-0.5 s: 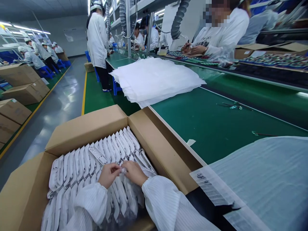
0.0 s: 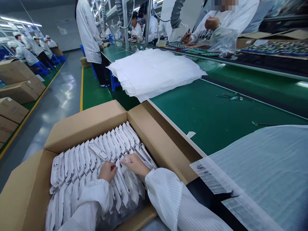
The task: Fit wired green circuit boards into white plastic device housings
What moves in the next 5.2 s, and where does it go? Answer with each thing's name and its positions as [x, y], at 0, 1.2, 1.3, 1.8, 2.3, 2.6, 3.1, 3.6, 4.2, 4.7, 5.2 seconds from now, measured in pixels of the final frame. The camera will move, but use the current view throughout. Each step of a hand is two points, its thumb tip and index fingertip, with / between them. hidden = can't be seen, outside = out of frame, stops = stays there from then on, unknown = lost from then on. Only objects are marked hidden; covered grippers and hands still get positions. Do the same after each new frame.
bunch of thin clear plastic sleeves: [127, 172] [124, 172] [125, 173] [120, 177] [121, 180] [119, 179] [117, 180] [117, 180] [117, 183] [113, 186] [114, 181]
left hand: [118, 166]/[116, 167] [113, 168]/[111, 167] [113, 169]/[110, 169] [115, 169]/[113, 173] [108, 170]/[107, 172] [115, 173]/[114, 175] [105, 171]/[103, 173] [106, 170]/[104, 170] [105, 174]/[104, 172] [109, 170]/[107, 174] [98, 174]/[96, 174]
right hand: [121, 163]/[125, 166] [117, 163]/[119, 161] [117, 163]/[120, 161] [113, 176]/[115, 166] [115, 170]/[117, 167] [115, 176]/[112, 168] [114, 171]/[117, 169] [114, 165]/[117, 167] [111, 168]/[113, 171] [106, 181]/[109, 172] [109, 169]/[114, 170]

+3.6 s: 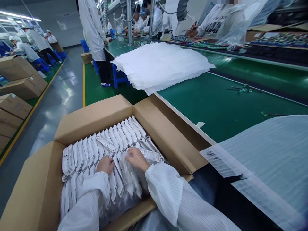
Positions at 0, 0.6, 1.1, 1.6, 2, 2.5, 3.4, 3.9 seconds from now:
bunch of thin clear plastic sleeves: [127, 169] [127, 171] [124, 174] [124, 170] [125, 173] [117, 179] [118, 181] [118, 178]
left hand: [115, 161]/[113, 161] [114, 164]/[112, 163] [118, 161]/[116, 164] [108, 164]/[106, 165] [108, 163]/[107, 164] [110, 163]/[109, 164] [100, 163]/[101, 163] [103, 166]/[102, 166]
right hand: [123, 155]/[127, 157] [121, 157]/[123, 161] [117, 170]/[119, 162] [119, 159]/[123, 160] [120, 158]/[122, 156] [111, 166]/[112, 163] [113, 165]/[116, 164] [111, 162]/[114, 164]

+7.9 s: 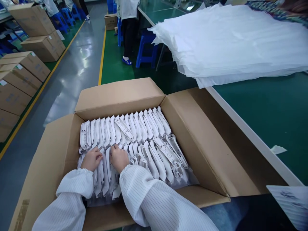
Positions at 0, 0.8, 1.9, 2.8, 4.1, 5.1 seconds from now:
bunch of thin clear plastic sleeves: [116, 175] [117, 176] [115, 180] [112, 182] [109, 184] [109, 184]
left hand: [105, 155]/[102, 157] [97, 163]/[95, 169] [102, 156]/[101, 157] [101, 157]/[101, 153] [92, 158]/[90, 161] unknown
right hand: [111, 154]/[112, 150] [111, 151]/[112, 150] [108, 163]/[112, 164] [105, 166]/[110, 166] [105, 167]/[109, 166] [109, 173]/[110, 170]

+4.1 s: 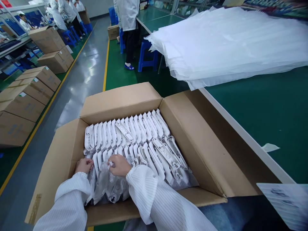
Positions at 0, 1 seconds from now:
right hand: [105, 166]/[109, 166] [109, 171]/[110, 169]

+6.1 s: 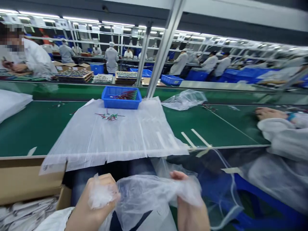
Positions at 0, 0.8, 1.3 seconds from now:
bunch of thin clear plastic sleeves: hidden [157, 163] [167, 192]
large clear plastic bag: [152, 196] [187, 173] [182, 174]
right hand: [173, 183]/[168, 174] [200, 175]/[197, 173] [191, 179]/[192, 177]

